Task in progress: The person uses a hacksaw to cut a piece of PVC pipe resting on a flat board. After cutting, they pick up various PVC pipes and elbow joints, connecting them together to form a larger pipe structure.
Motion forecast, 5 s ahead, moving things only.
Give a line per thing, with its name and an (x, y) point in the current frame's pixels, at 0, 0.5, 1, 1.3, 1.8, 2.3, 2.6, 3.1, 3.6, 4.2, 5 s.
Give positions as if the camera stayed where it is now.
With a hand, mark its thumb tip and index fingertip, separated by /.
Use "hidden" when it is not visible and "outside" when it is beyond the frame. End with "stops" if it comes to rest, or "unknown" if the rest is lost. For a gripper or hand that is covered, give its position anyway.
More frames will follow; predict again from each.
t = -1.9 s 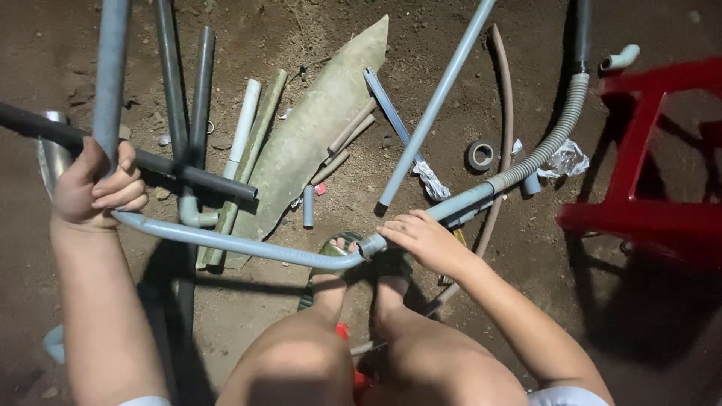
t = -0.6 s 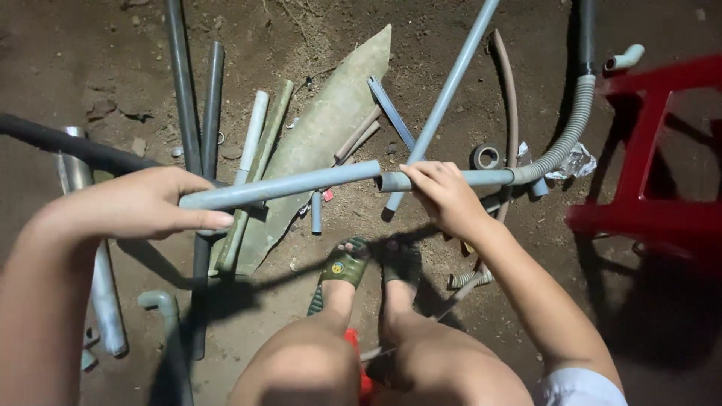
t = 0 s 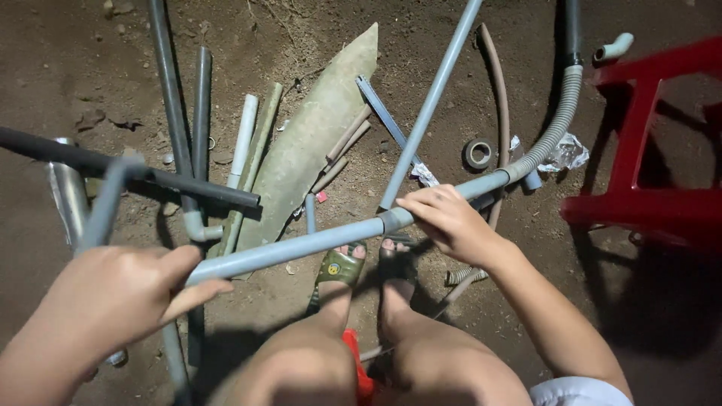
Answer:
bent blue-gray PVC pipe: (192, 274) (104, 239) (179, 222) (220, 224) (222, 215) (157, 225) (155, 226) (162, 231) (169, 222) (250, 247) (249, 275)
blue-gray pipe with corrugated hose: (526, 165) (542, 175) (520, 187) (505, 181) (513, 189) (534, 192) (528, 182) (521, 185) (510, 184) (521, 196) (507, 189)
long dark pipe with gray elbow: (170, 85) (170, 85) (170, 85) (170, 85) (170, 85) (170, 85) (170, 85) (170, 85) (170, 85) (170, 85) (93, 112)
left hand: (212, 285)/(169, 284) (237, 264)/(192, 261) (280, 237)/(266, 242) (293, 244)/(291, 246) (277, 242)/(269, 245) (212, 246)/(204, 245) (207, 249)/(208, 248) (218, 247)/(217, 248) (223, 240)/(226, 244) (178, 249)/(159, 248) (120, 221)/(125, 229)
right hand: (414, 223)/(397, 200) (378, 243)/(384, 209) (346, 258)/(359, 224) (330, 269)/(340, 233) (349, 259)/(358, 228) (381, 238)/(391, 221) (378, 235)/(384, 223) (375, 234)/(377, 222) (342, 257)/(329, 223) (372, 256)/(384, 243) (371, 269)/(373, 252)

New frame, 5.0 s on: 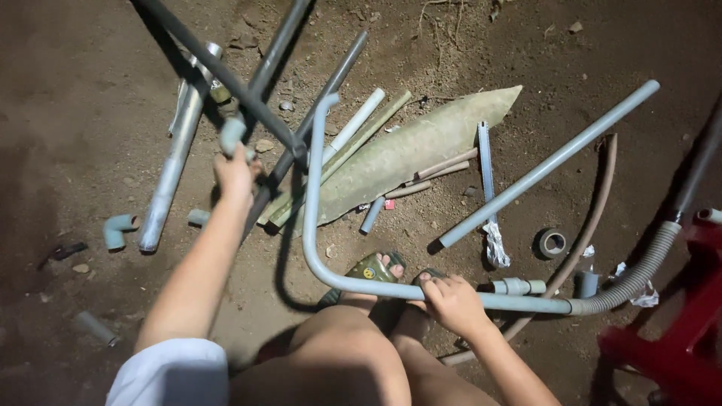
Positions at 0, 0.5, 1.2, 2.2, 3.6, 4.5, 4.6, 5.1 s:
bent blue-gray PVC pipe: (309, 246) (294, 255) (292, 259) (312, 262) (313, 226) (316, 243) stops
blue-gray pipe with corrugated hose: (598, 303) (595, 300) (597, 300) (608, 320) (601, 304) stops
long dark pipe with gray elbow: (276, 51) (289, 26) (330, 27) (372, 53) (372, 43) stops
left hand: (237, 144)/(234, 152) (260, 115)/(259, 122) (307, 105)/(311, 115) (350, 169)/(334, 127) (360, 115)/(335, 86) (339, 141)/(321, 119) stops
right hand: (417, 301)/(427, 287) (409, 306)/(420, 294) (408, 313)/(419, 300) (418, 318)/(424, 313) (412, 291)/(419, 280) (416, 291)/(415, 294) (417, 291)/(415, 293) (412, 299)/(414, 292)

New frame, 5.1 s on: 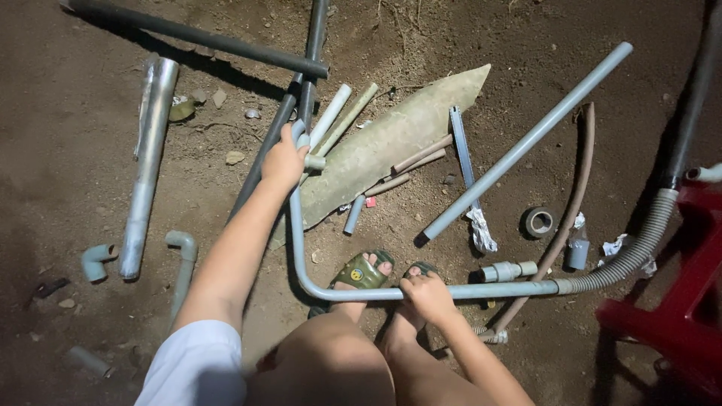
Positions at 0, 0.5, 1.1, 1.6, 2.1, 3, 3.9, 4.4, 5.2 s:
bent blue-gray PVC pipe: (299, 254) (298, 254) (297, 253) (293, 253) (281, 221) (276, 226) (302, 236) (329, 257) (254, 225)
blue-gray pipe with corrugated hose: (589, 282) (588, 282) (586, 282) (587, 281) (587, 273) (574, 268) (606, 263) (621, 272) (592, 259)
left hand: (306, 146)/(288, 130) (307, 145)/(291, 133) (286, 125)/(286, 133) (297, 145)/(289, 149) (298, 154)/(286, 154) (271, 140)/(280, 160) (292, 161)/(304, 182) (314, 180)/(326, 198) (252, 132)/(259, 148)
right hand: (404, 294)/(406, 288) (404, 293)/(405, 288) (403, 297)/(404, 288) (398, 297)/(399, 284) (384, 277)/(389, 264) (388, 276)/(392, 263) (455, 284)/(458, 264) (477, 296)/(479, 274) (441, 270)/(445, 258)

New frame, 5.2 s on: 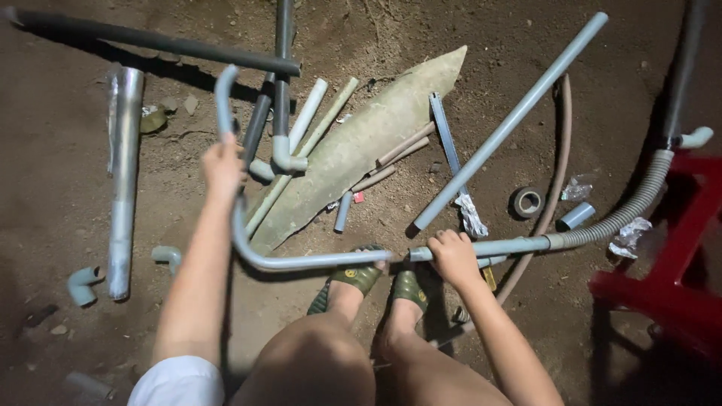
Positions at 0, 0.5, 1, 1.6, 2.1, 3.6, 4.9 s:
bent blue-gray PVC pipe: (239, 231) (125, 237) (178, 203) (186, 203) stops
blue-gray pipe with corrugated hose: (575, 238) (574, 237) (571, 237) (583, 246) (596, 244) (608, 238) (613, 235)
long dark pipe with gray elbow: (283, 45) (283, 45) (283, 45) (298, 20) (417, 65) (436, 75) (442, 78)
left hand: (227, 136)/(237, 152) (62, 146)/(83, 166) (89, 217)/(121, 210) (312, 149)/(288, 137) (427, 212)/(414, 219) (443, 132)/(430, 150) (451, 138)/(428, 156)
right hand: (431, 260)/(434, 248) (437, 256)/(436, 241) (432, 254)/(431, 241) (417, 257)/(424, 233) (413, 235)/(434, 225) (430, 246)/(449, 228) (427, 260)/(432, 265)

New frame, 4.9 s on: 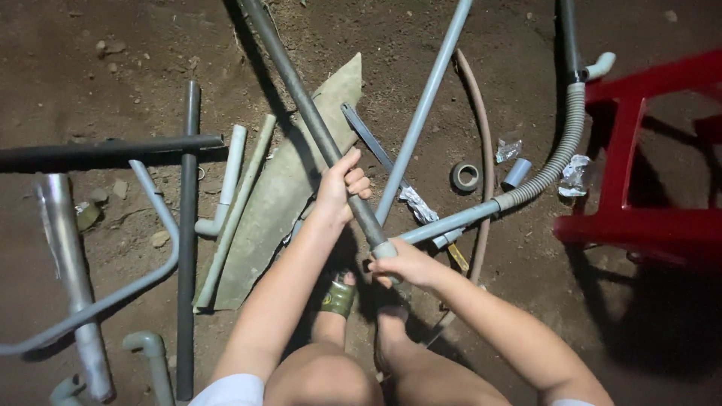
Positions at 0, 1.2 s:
long dark pipe with gray elbow: (307, 107) (319, 116)
left hand: (355, 151)/(341, 174) (352, 138)/(353, 162)
right hand: (369, 271)/(377, 274) (398, 247)/(401, 237)

